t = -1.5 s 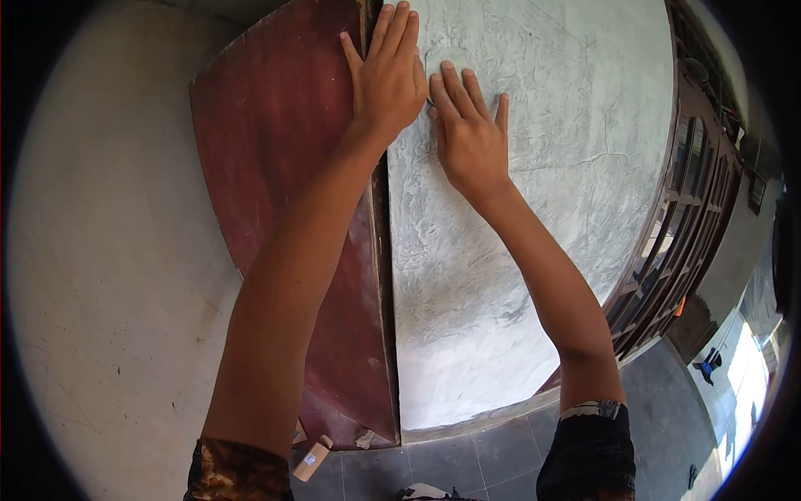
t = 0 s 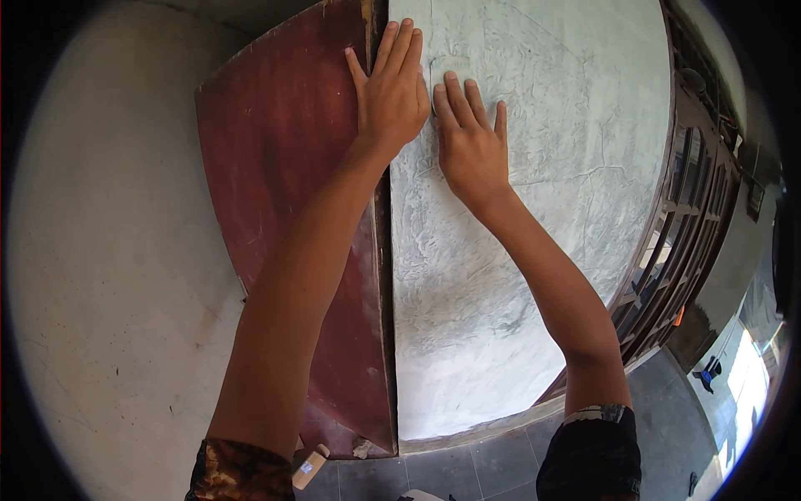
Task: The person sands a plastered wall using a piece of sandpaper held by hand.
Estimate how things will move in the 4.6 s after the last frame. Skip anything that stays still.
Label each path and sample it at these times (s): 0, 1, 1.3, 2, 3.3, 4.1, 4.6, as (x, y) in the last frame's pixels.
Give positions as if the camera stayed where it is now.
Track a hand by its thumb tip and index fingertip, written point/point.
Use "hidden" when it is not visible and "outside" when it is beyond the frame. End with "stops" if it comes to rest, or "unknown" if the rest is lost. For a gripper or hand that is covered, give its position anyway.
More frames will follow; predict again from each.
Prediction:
pale grey-green piece of sandpaper: (453, 83) (449, 54) (450, 76) (452, 65) (456, 65) (456, 62) (460, 32)
right hand: (442, 108)/(442, 77) (442, 79)/(437, 49) (448, 106)/(441, 72) (448, 93)/(442, 60) (445, 88)/(443, 53) (441, 93)/(442, 61) (442, 52)/(445, 23)

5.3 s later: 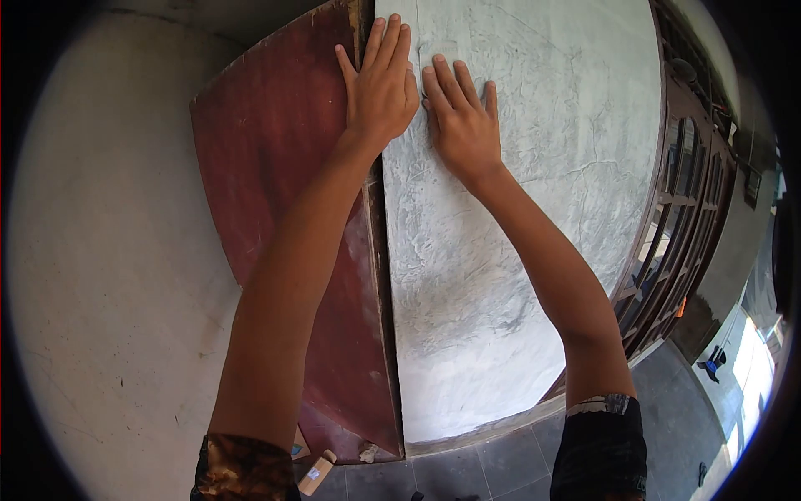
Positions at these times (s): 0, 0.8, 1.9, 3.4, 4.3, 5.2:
pale grey-green piece of sandpaper: (444, 73) (442, 72) (441, 85) (440, 33) (438, 82) (440, 30)
right hand: (429, 101)/(428, 67) (427, 101)/(426, 68) (429, 111)/(427, 78) (424, 68)/(425, 36) (428, 102)/(426, 70) (429, 62)/(429, 32)

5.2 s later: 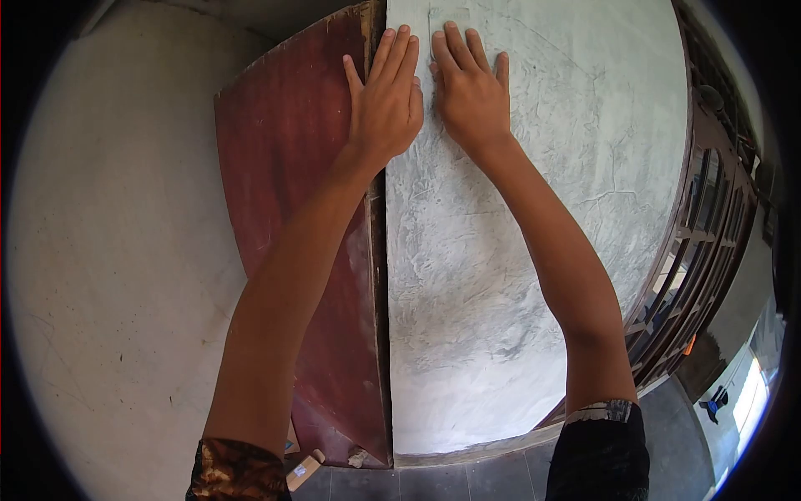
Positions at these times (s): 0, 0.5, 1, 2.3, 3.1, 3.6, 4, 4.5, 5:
pale grey-green piece of sandpaper: (452, 43) (448, 106) (448, 44) (449, 106) (452, 80) (447, 46) (437, 56) (435, 65) (421, 91)
right hand: (439, 75)/(440, 43) (433, 129)/(433, 92) (431, 83)/(433, 49) (434, 123)/(436, 90) (439, 111)/(438, 76) (435, 81)/(436, 48) (423, 83)/(418, 45) (487, 95)/(472, 59) (487, 94)/(476, 62)

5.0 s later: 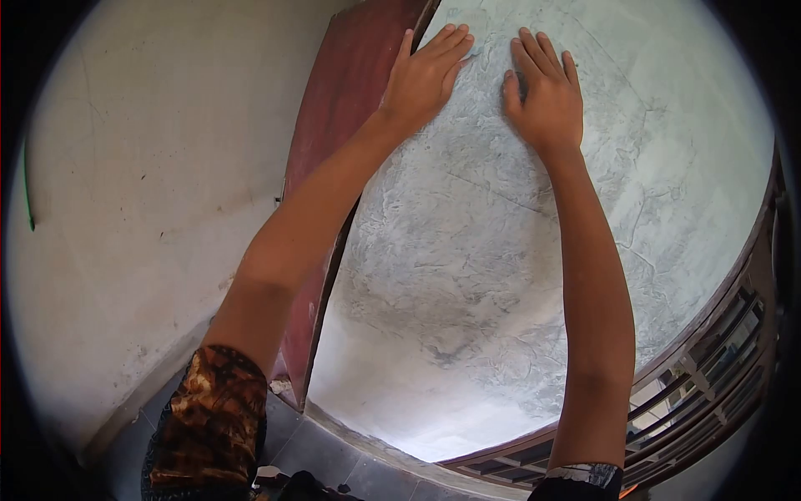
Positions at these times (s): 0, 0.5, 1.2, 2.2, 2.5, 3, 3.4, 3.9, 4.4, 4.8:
pale grey-green piece of sandpaper: (453, 48) (442, 71) (452, 39) (454, 57) (464, 14) (464, 62) (460, 67) (479, 16) (469, 29) (473, 31)
left hand: (459, 65)/(475, 40) (449, 83)/(467, 57) (460, 58)/(473, 33) (464, 74)/(478, 48) (469, 39)/(483, 16) (474, 72)/(486, 49) (474, 80)/(483, 56) (485, 44)/(491, 20) (479, 49)/(488, 25) (484, 50)/(491, 26)

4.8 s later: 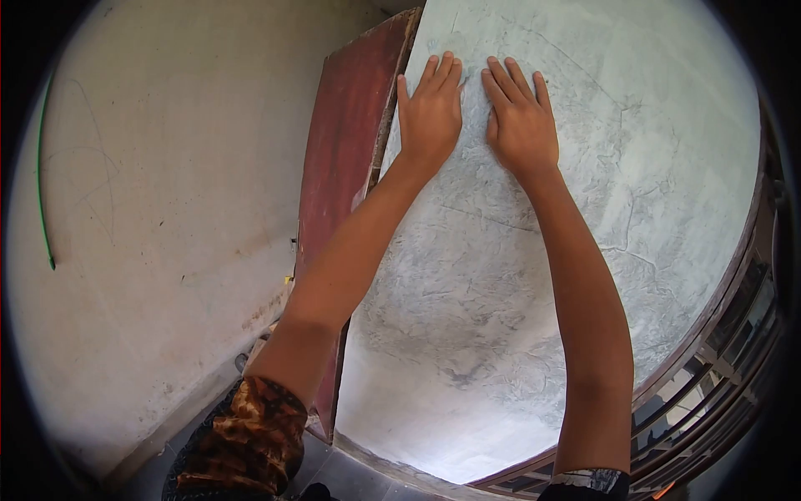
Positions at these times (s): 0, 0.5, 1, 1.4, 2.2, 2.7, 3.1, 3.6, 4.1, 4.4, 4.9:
pale grey-green piece of sandpaper: (446, 68) (443, 110) (449, 68) (451, 66) (453, 82) (452, 41) (448, 54) (450, 105) (447, 51) (445, 85) (444, 50)
left hand: (459, 84)/(461, 60) (454, 118)/(459, 90) (457, 94)/(461, 69) (458, 89)/(464, 63) (461, 101)/(465, 77) (459, 68)/(462, 45) (459, 77)/(459, 54) (462, 109)/(464, 85) (460, 73)/(458, 49) (457, 103)/(457, 79) (458, 72)/(456, 49)

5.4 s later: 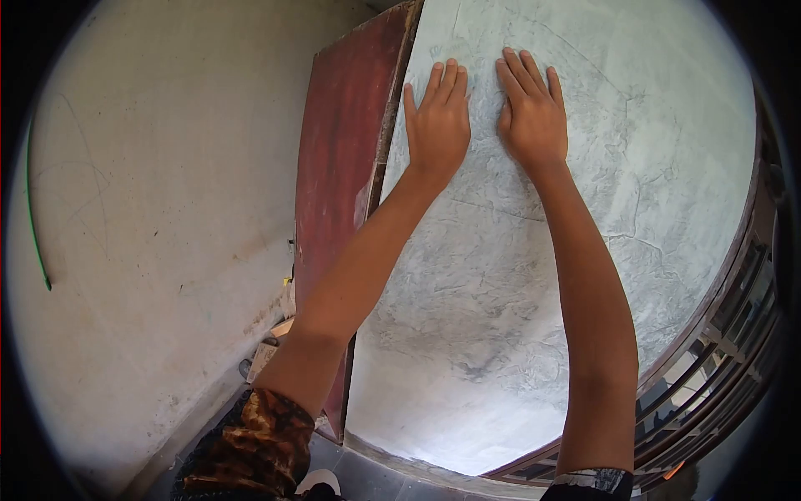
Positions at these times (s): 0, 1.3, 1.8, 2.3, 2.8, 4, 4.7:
pale grey-green piece of sandpaper: (449, 79) (446, 98) (452, 58) (450, 52) (443, 67) (445, 52) (449, 47)
left hand: (465, 88)/(463, 64) (457, 112)/(460, 87) (461, 82)/(465, 58) (461, 73)/(464, 51) (454, 88)/(459, 64) (455, 73)/(460, 49) (462, 69)/(463, 46)

